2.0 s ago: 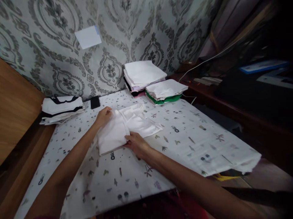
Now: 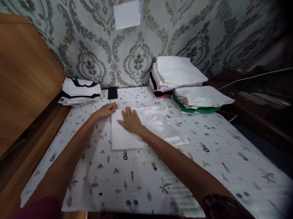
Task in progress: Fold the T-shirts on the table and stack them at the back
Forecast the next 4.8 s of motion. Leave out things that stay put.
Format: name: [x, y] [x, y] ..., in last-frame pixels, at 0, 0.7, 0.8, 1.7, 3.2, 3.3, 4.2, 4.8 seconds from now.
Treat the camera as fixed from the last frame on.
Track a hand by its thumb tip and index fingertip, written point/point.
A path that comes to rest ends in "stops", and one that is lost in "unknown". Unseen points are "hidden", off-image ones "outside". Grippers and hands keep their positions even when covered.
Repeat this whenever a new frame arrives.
plain white T-shirt: [143, 127] [143, 127] [143, 127] [143, 129] [167, 124] [166, 126] [158, 128] [161, 127]
left hand: [114, 111]/[116, 110] [114, 152]/[110, 154] [113, 150]/[110, 153] [116, 131]/[111, 131] [170, 124]/[168, 116] [171, 125]/[168, 118] [149, 104]/[149, 106] [157, 148]/[151, 149]
right hand: [118, 120]/[122, 111] [112, 122]/[114, 114] [112, 123]/[114, 115] [121, 109]/[122, 105] unknown

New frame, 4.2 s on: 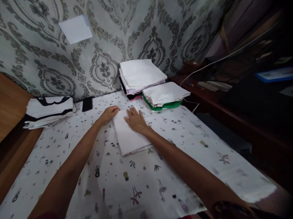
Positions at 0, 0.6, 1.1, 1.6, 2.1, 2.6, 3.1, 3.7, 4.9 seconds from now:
plain white T-shirt: [131, 133] [132, 133] [133, 135] [132, 137] [121, 133] [142, 57] [137, 68] [140, 66] [131, 69]
white T-shirt with black lettering: [49, 106] [49, 106] [49, 106] [49, 106] [49, 106] [49, 106] [49, 106] [52, 105] [65, 116]
left hand: [119, 110]/[120, 112] [124, 155]/[119, 158] [122, 158]/[121, 158] [120, 145]/[118, 143] [108, 131]/[105, 126] [126, 62]/[123, 57] unknown
right hand: [125, 117]/[126, 111] [122, 119]/[124, 112] [122, 121]/[121, 116] [129, 117]/[128, 112] [136, 115]/[135, 113] [158, 57]/[156, 55] [146, 62]/[148, 56] [130, 73]/[132, 66] [55, 120]/[56, 102]

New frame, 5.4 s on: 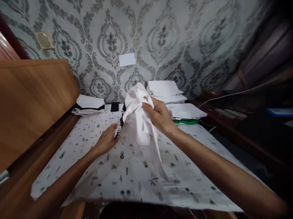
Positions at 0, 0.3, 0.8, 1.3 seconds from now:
white T-shirt with black lettering: [139, 119] [148, 121] [131, 154] [130, 155]
left hand: [121, 135]/[118, 126] [91, 116]/[91, 114] [104, 133]/[104, 131] [103, 131]/[104, 132]

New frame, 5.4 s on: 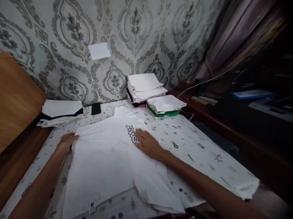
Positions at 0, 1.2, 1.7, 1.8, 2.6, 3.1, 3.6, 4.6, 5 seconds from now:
white T-shirt with black lettering: [112, 159] [120, 156] [119, 153] [119, 153] [119, 155] [119, 154] stops
right hand: [135, 143]/[133, 134] [140, 124]/[138, 123] [140, 123]/[139, 123] [141, 123]/[139, 123] [145, 122]/[143, 122] [143, 125]/[140, 123] [143, 125]/[140, 123] [142, 125]/[144, 122] [148, 121]/[146, 119]

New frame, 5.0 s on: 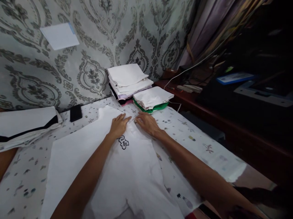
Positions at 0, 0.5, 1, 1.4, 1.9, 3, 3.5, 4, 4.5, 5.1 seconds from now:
white T-shirt with black lettering: [105, 164] [104, 166] [103, 167] [105, 167] [105, 168] [100, 179] [99, 176] [98, 178] [98, 180] [104, 173]
left hand: [125, 123]/[130, 117] [125, 123]/[127, 115] [146, 141]/[145, 143] [145, 142]/[145, 144] [147, 142]/[147, 143] [162, 171]/[157, 151] [160, 171]/[155, 150] [160, 172]/[155, 151] [157, 168]/[156, 152] [129, 165]/[127, 148]
right hand: [135, 120]/[133, 118] [136, 122]/[132, 120] [146, 133]/[149, 144] [144, 130]/[149, 142] [148, 145]/[156, 143] outside outside/[129, 218] outside [141, 180]/[132, 172] [138, 153]/[134, 143]

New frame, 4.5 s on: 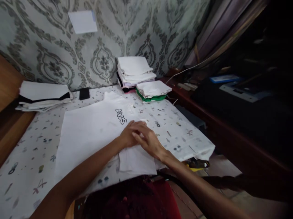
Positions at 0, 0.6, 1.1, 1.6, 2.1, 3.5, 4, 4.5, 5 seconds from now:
white T-shirt with black lettering: [102, 135] [106, 136] [103, 136] [107, 133] [106, 133] [108, 139] [108, 137] [108, 140] [105, 139]
left hand: [146, 137]/[148, 128] [125, 132]/[126, 122] [88, 117]/[85, 111] [79, 111]/[78, 108] [98, 106]/[96, 105] [107, 117]/[113, 108] [117, 115]/[119, 119] [117, 119]/[121, 119] [69, 124]/[72, 125]
right hand: [133, 135]/[128, 131] [134, 124]/[132, 120] [113, 112]/[112, 106] [117, 95]/[116, 94] [116, 93]/[116, 91] [130, 101]/[128, 98] [130, 100]/[128, 100] [125, 102]/[122, 100] [122, 118]/[120, 120]

